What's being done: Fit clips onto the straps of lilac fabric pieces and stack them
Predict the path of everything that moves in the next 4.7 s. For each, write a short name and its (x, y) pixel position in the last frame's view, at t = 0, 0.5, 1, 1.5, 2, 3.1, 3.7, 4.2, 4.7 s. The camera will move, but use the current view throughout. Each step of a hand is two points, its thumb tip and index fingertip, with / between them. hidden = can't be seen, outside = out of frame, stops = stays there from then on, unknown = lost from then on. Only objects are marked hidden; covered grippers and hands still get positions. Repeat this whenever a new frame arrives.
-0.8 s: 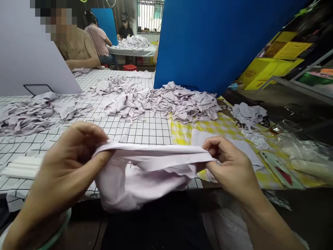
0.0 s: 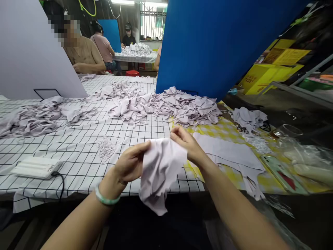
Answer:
lilac fabric top with straps: (159, 170) (162, 152) (162, 148) (168, 149) (169, 191) (163, 171) (174, 169) (162, 165) (156, 161)
left hand: (149, 139)/(161, 152) (180, 182)/(181, 159) unknown
right hand: (173, 133)/(176, 137) (181, 165)/(183, 163) (195, 147)/(196, 143) (188, 141)/(185, 136) (240, 181)/(230, 167) (200, 151)/(198, 145) (207, 149)/(212, 145) (202, 154)/(202, 147) (191, 154)/(190, 151)

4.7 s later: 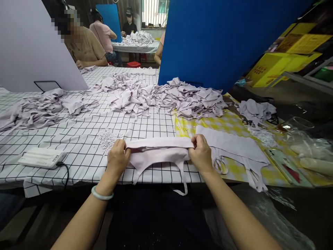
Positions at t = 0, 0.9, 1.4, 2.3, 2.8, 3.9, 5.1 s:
lilac fabric top with straps: (158, 153) (158, 170) (158, 169) (156, 153) (157, 156) (157, 154) (152, 151)
left hand: (125, 146)/(125, 149) (131, 155)/(137, 152) (134, 163)/(133, 161) (168, 165)/(175, 160) (185, 181)/(189, 180) (178, 179)/(175, 180) (170, 154)/(171, 157)
right hand: (194, 146)/(193, 143) (192, 173)/(190, 169) (180, 157)/(184, 157) (188, 187)/(188, 189) (223, 214)/(210, 213) (178, 180)/(175, 184) (175, 155)/(173, 157)

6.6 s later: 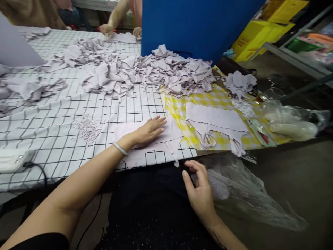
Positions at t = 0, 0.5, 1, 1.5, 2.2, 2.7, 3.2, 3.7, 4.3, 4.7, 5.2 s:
lilac fabric top with straps: (147, 141) (146, 141) (133, 147) (133, 141) (145, 138) (145, 134) stops
left hand: (162, 131)/(166, 124) (120, 173)/(133, 168) (131, 174)/(135, 175) (121, 155)/(124, 152) (134, 148)/(138, 147) (132, 143)/(134, 146) stops
right hand: (182, 171)/(181, 164) (131, 190)/(131, 198) (134, 143)/(131, 140) (120, 153)/(128, 165) (141, 152)/(142, 157) (138, 141)/(138, 145) (137, 142)/(137, 145) (137, 143)/(136, 146) (139, 141)/(138, 145) stops

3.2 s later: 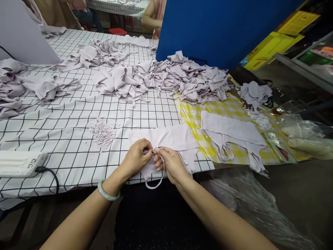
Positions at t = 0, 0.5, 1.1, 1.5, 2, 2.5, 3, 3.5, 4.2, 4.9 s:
lilac fabric top with straps: (163, 142) (164, 142) (164, 142) (163, 141) (163, 141) (163, 141) (163, 142) (168, 151) (207, 145) (273, 126)
left hand: (150, 151)/(151, 154) (151, 150)/(152, 154) (151, 149)/(153, 152) (151, 150)/(153, 153) (151, 150)/(153, 153) (151, 151)/(153, 154) (151, 149)/(152, 152) (141, 143)/(145, 139) (134, 141)/(134, 138) (223, 116)/(214, 114)
right hand: (156, 150)/(155, 153) (156, 151)/(155, 155) (158, 150)/(157, 153) (158, 150)/(157, 154) (158, 149)/(158, 153) (159, 150)/(158, 153) (156, 152)/(156, 157) (186, 172)/(183, 168) (228, 138)/(226, 128) (284, 118)/(279, 121)

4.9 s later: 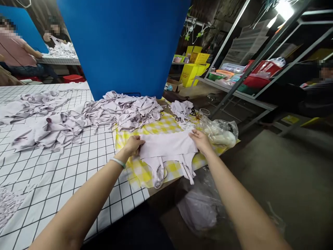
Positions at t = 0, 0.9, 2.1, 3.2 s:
lilac fabric top with straps: (168, 147) (158, 148) (147, 160) (147, 160)
lilac fabric top with straps: hidden hidden (94, 210) outside
left hand: (148, 142)/(141, 142) (142, 154)/(138, 141) (79, 214)/(84, 199) outside
right hand: (187, 132)/(190, 133) (172, 138)/(175, 132) (115, 195)/(109, 189) (100, 206)/(112, 198)

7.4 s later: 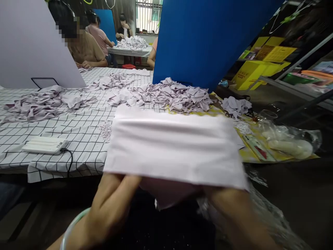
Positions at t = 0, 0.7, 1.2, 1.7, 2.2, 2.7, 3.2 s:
lilac fabric top with straps: (174, 153) (151, 144) (153, 146) (151, 140) (153, 139) (152, 140) (155, 136)
left hand: (160, 171)/(163, 162) (143, 160)/(137, 156) (133, 136)/(130, 138) (131, 131)/(128, 124) (147, 144)/(152, 137) (176, 163)/(178, 163) (206, 148)/(202, 153)

